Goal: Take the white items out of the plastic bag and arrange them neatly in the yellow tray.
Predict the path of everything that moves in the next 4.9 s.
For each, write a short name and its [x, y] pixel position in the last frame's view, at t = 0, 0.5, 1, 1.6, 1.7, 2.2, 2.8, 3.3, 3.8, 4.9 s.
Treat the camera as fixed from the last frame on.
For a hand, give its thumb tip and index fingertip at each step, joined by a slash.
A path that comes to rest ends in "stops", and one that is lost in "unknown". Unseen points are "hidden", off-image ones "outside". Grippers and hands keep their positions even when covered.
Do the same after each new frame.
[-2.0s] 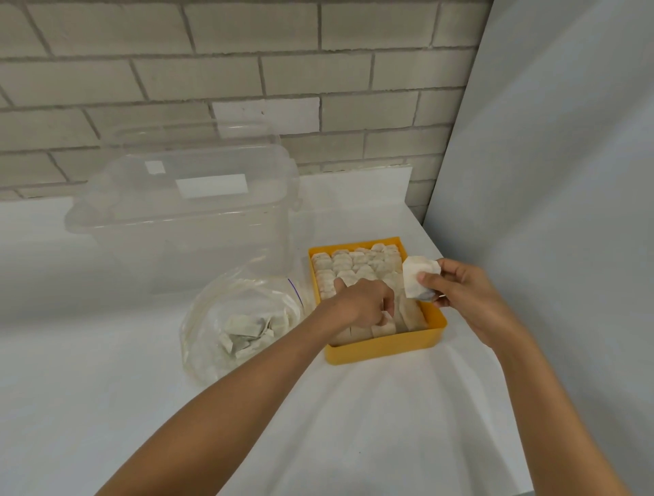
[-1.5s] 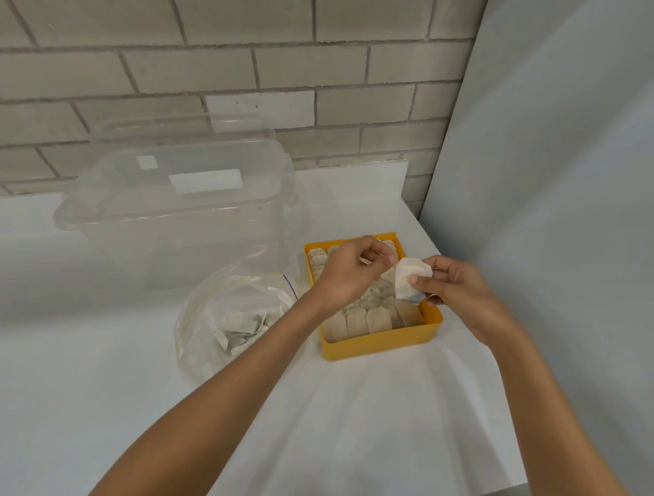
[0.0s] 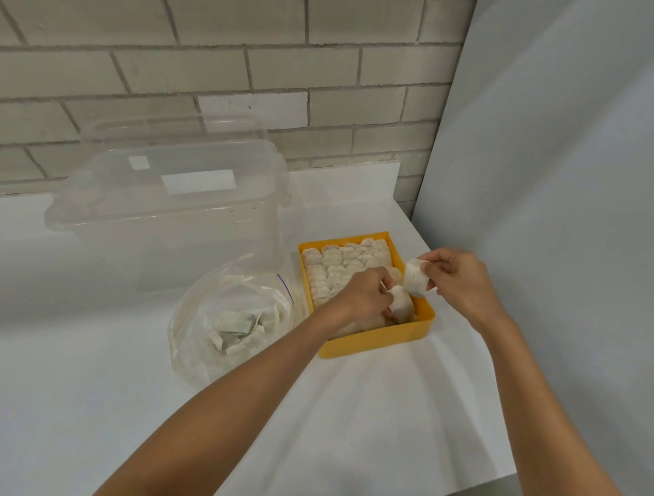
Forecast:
white tea bag: [401, 304] hidden hidden [388, 313] [388, 313] [388, 313] [388, 313] [388, 313] [388, 313] hidden
white tea bag: [416, 277] [419, 279] [395, 269] [409, 305] [410, 310] [403, 308] stops
white tea bag: hidden hidden hidden hidden hidden hidden hidden hidden [254, 318] [282, 288]
white tea bag: hidden hidden hidden hidden hidden hidden hidden hidden [236, 323] [239, 274]
left hand: [386, 295]/[393, 291] [381, 294]/[382, 281] [398, 278]/[401, 265] [379, 285]/[375, 267] [373, 282]/[370, 266] [363, 281]/[362, 266] [296, 278]/[300, 273] [235, 329]/[227, 308] [234, 317]/[235, 319] [231, 261]/[235, 264]
right hand: [427, 264]/[415, 264] [436, 269]/[426, 265] [402, 254]/[403, 247] [406, 298]/[403, 300] [410, 305]/[403, 307] [407, 289]/[399, 290] [321, 287]/[312, 284] [269, 317]/[259, 307] [247, 326]/[244, 311] [280, 290]/[285, 280]

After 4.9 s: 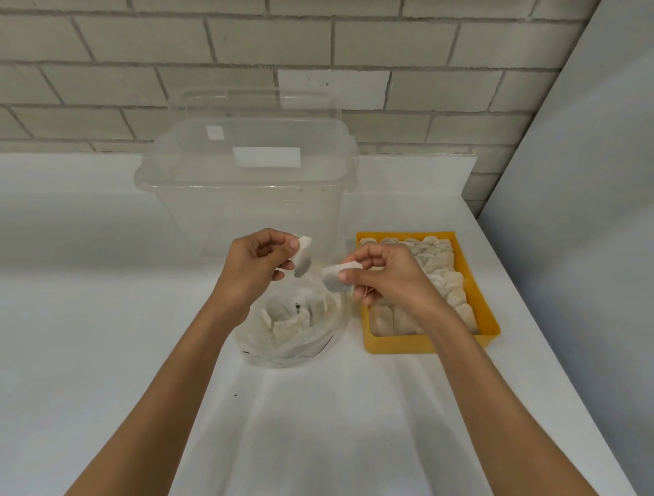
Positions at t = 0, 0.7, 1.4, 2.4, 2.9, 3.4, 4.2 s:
white tea bag: [340, 276] [410, 300] [379, 320] stops
white tea bag: [302, 256] [326, 257] [332, 263] [413, 314] [409, 320] [402, 326] [402, 326]
left hand: [295, 242]/[298, 244] [320, 242]/[321, 245] [324, 247]/[325, 251] [380, 255]/[383, 254] [370, 257]/[376, 257] [344, 263]/[349, 261] [275, 317]/[268, 277]
right hand: [339, 278]/[344, 268] [414, 278]/[407, 286] [384, 306]/[373, 312] [414, 307]/[421, 311] [411, 324]/[411, 321] [394, 283]/[392, 277] [311, 322]/[305, 315]

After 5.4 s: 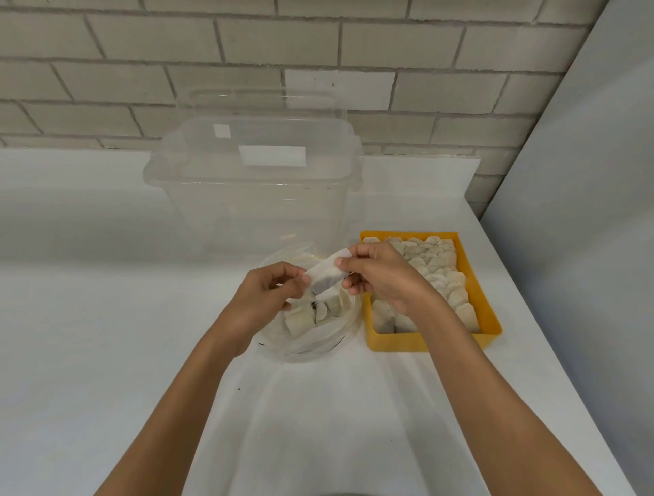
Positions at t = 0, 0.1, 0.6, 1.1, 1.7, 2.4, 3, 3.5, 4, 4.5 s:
white tea bag: [326, 273] [326, 275] [322, 282] [326, 270] [328, 273] [311, 272] [287, 276] [296, 275] [399, 294] [406, 317]
white tea bag: hidden hidden hidden hidden hidden hidden [296, 320] [322, 272] [430, 259] [456, 280]
left hand: [308, 277]/[313, 282] [305, 275]/[309, 281] [316, 289]/[305, 287] [315, 275]/[321, 272] [325, 274]/[329, 269] [312, 259]/[315, 236] [284, 263]/[288, 263] [294, 261]/[298, 260] [398, 278]/[402, 283] [403, 301]/[402, 303]
right hand: [336, 261]/[335, 262] [335, 261]/[336, 263] [324, 263]/[317, 264] [323, 251]/[319, 248] [335, 247]/[334, 242] [310, 251]/[309, 261] [304, 316]/[297, 311] [328, 269]/[329, 270] [438, 253]/[437, 256] [468, 272]/[463, 275]

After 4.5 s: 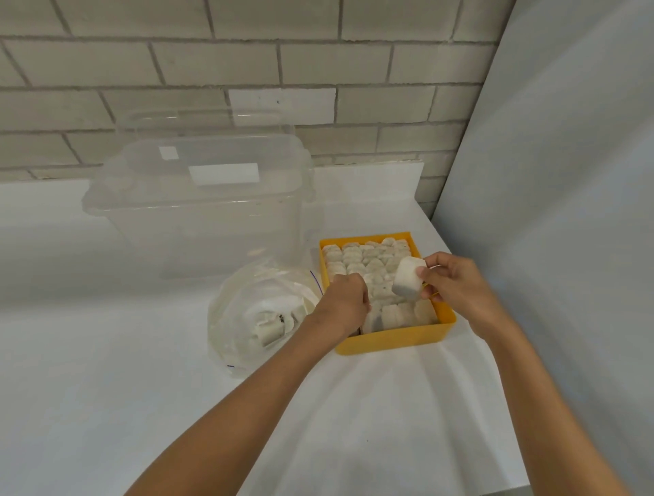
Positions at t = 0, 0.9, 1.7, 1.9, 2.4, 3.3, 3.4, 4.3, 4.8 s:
white tea bag: [409, 277] [394, 311] stops
white tea bag: [269, 330] hidden hidden hidden [268, 327] [261, 298] [254, 300] [237, 300] [237, 292]
white tea bag: hidden hidden hidden hidden hidden hidden hidden [257, 322] [268, 304]
left hand: [366, 302]/[365, 305] [353, 286]/[355, 278] [337, 285]/[341, 281] [305, 277]/[309, 276] [288, 341]/[277, 315] [258, 284]/[256, 281] [251, 286]/[249, 281] [234, 286]/[233, 282] [235, 277]/[236, 274]
right hand: [420, 268]/[416, 272] [403, 303]/[401, 307] [408, 300]/[402, 295] [381, 275]/[377, 275] [296, 317]/[279, 313] [266, 297]/[266, 302] [263, 301]/[263, 302] [263, 322]/[265, 312] [275, 295]/[274, 301]

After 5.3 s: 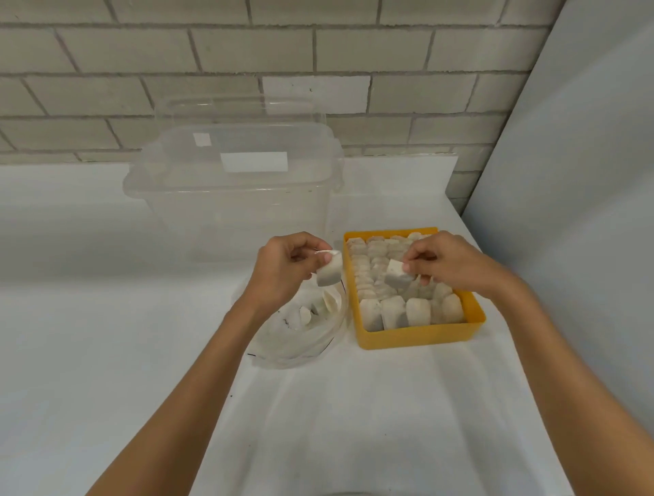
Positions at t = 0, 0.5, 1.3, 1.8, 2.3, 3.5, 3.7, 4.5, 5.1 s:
white tea bag: [329, 268] [347, 279] [406, 280] [460, 301] [459, 310] stops
white tea bag: [399, 274] [442, 314] stops
white tea bag: [305, 315] [305, 315] [305, 315] [305, 315] [305, 315] [305, 315] [305, 315] [307, 313] [297, 274]
left hand: [329, 255]/[328, 252] [347, 266]/[347, 263] [396, 271]/[398, 270] [452, 290]/[455, 289] [449, 299]/[451, 296] [300, 290]/[305, 289] [293, 310]/[307, 300] [304, 316]/[300, 316] [292, 272]/[296, 272]
right hand: [404, 267]/[403, 271] [449, 301]/[439, 307] [469, 287]/[462, 290] [485, 287]/[478, 292] [489, 288]/[483, 293] [348, 284]/[344, 289] [328, 288]/[311, 292] [333, 264]/[314, 267] [299, 269]/[297, 257]

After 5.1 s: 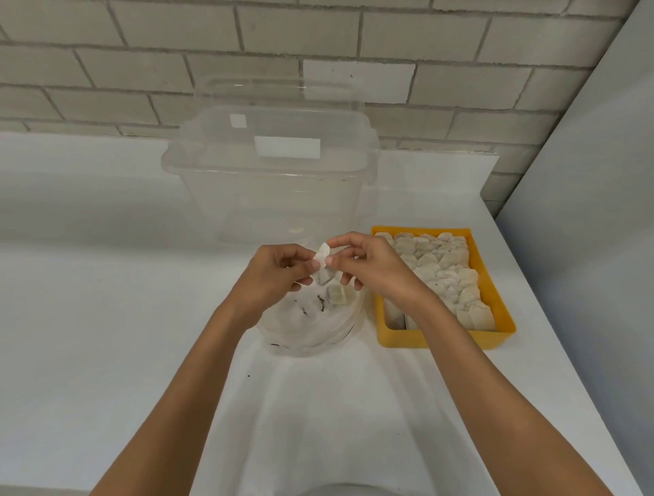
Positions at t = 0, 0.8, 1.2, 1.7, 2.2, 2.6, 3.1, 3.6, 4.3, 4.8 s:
white tea bag: [324, 264] [343, 262] [366, 261] [376, 256] [384, 249] [391, 243] [466, 262] [492, 299] [473, 316] [465, 317]
white tea bag: [337, 295] [337, 295] [342, 291] [328, 259] [355, 249] [379, 257] [426, 278] [443, 316] stops
left hand: [318, 262]/[322, 261] [335, 261]/[334, 247] [350, 278]/[332, 292] [323, 250]/[325, 251] [350, 235]/[349, 236] [383, 255]/[384, 248] [424, 267]/[425, 268] [445, 303]/[445, 303] [437, 295]/[441, 289] [432, 295]/[436, 290]
right hand: [325, 258]/[325, 247] [338, 247]/[337, 242] [366, 253]/[363, 251] [383, 248]/[367, 250] [359, 255]/[360, 254] [387, 251]/[383, 252] [467, 262]/[464, 240] [494, 292]/[488, 291] [479, 304]/[461, 303] [476, 311]/[459, 309]

